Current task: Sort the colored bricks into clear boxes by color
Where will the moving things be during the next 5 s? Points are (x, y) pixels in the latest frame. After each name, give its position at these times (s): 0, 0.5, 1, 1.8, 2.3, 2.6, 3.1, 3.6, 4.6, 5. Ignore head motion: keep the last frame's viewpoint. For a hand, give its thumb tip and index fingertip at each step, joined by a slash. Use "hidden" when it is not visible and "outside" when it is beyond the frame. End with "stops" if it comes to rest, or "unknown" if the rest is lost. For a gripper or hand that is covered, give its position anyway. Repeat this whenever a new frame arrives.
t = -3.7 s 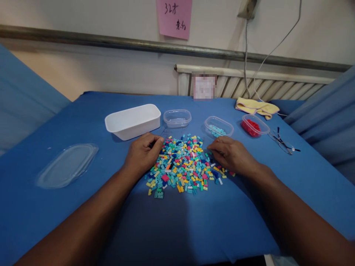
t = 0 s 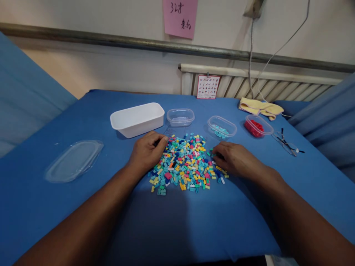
small light blue brick: hidden (218, 147) (229, 124) hidden hidden hidden hidden hidden hidden hidden
small light blue brick: hidden hidden hidden hidden hidden hidden hidden hidden (207, 160) (229, 135)
right hand: (216, 158)/(214, 157) (220, 148)/(218, 147) (230, 127)/(226, 125) (212, 156)/(210, 157) (216, 157)/(211, 158) (216, 164)/(213, 166) (217, 160)/(211, 161) (222, 157)/(216, 158) (211, 162)/(205, 162) (227, 139)/(224, 134)

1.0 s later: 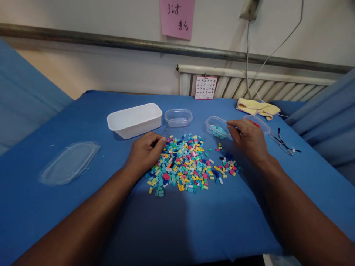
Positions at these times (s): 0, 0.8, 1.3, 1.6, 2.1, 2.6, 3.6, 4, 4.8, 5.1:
small light blue brick: hidden hidden hidden hidden hidden hidden (206, 161) (227, 135) hidden hidden
right hand: (228, 127)/(224, 126) (210, 157)/(209, 158) (214, 158)/(209, 158) (214, 165)/(211, 166) (215, 160)/(209, 162) (220, 157)/(215, 158) (209, 163)/(203, 162) (224, 139)/(222, 134) (233, 171)/(233, 175) (230, 169)/(228, 172)

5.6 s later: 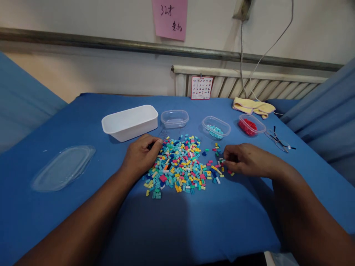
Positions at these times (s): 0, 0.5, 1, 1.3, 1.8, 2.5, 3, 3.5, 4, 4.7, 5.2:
small light blue brick: (224, 160) (223, 152) hidden hidden hidden hidden hidden hidden hidden hidden hidden
right hand: (227, 165)/(228, 166) (224, 155)/(227, 155) (231, 125)/(229, 123) (211, 163)/(206, 158) (201, 158)/(193, 156) (214, 168)/(214, 169) (215, 170)/(214, 172) (213, 170)/(214, 173) (212, 162)/(210, 162) (213, 164)/(206, 166) (207, 161)/(201, 161)

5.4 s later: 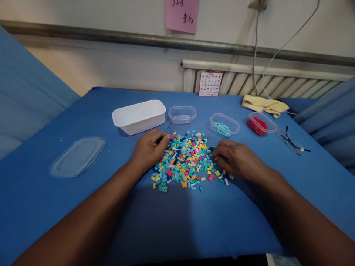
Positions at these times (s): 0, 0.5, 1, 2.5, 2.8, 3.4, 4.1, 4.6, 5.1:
right hand: (218, 157)/(212, 158) (214, 157)/(208, 157) (215, 155)/(213, 158) (210, 160)/(206, 160) (209, 161)/(204, 161) (211, 158)/(207, 157) (212, 155)/(211, 156) (210, 154)/(207, 154) unknown

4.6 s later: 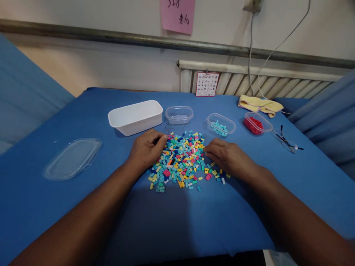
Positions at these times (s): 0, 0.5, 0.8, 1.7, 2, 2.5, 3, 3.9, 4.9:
small light blue brick: hidden hidden hidden hidden (210, 161) (221, 149) (218, 150) hidden hidden

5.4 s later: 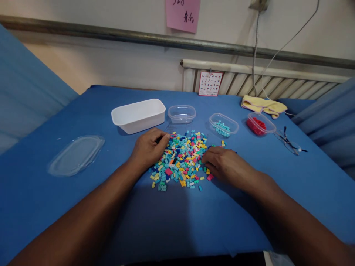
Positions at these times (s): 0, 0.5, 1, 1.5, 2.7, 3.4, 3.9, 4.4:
right hand: (206, 164)/(206, 168) (209, 164)/(208, 168) (207, 166)/(206, 171) (208, 166)/(211, 172) (201, 160)/(197, 160) (211, 159)/(206, 159) (208, 158)/(205, 159) (209, 165)/(209, 169)

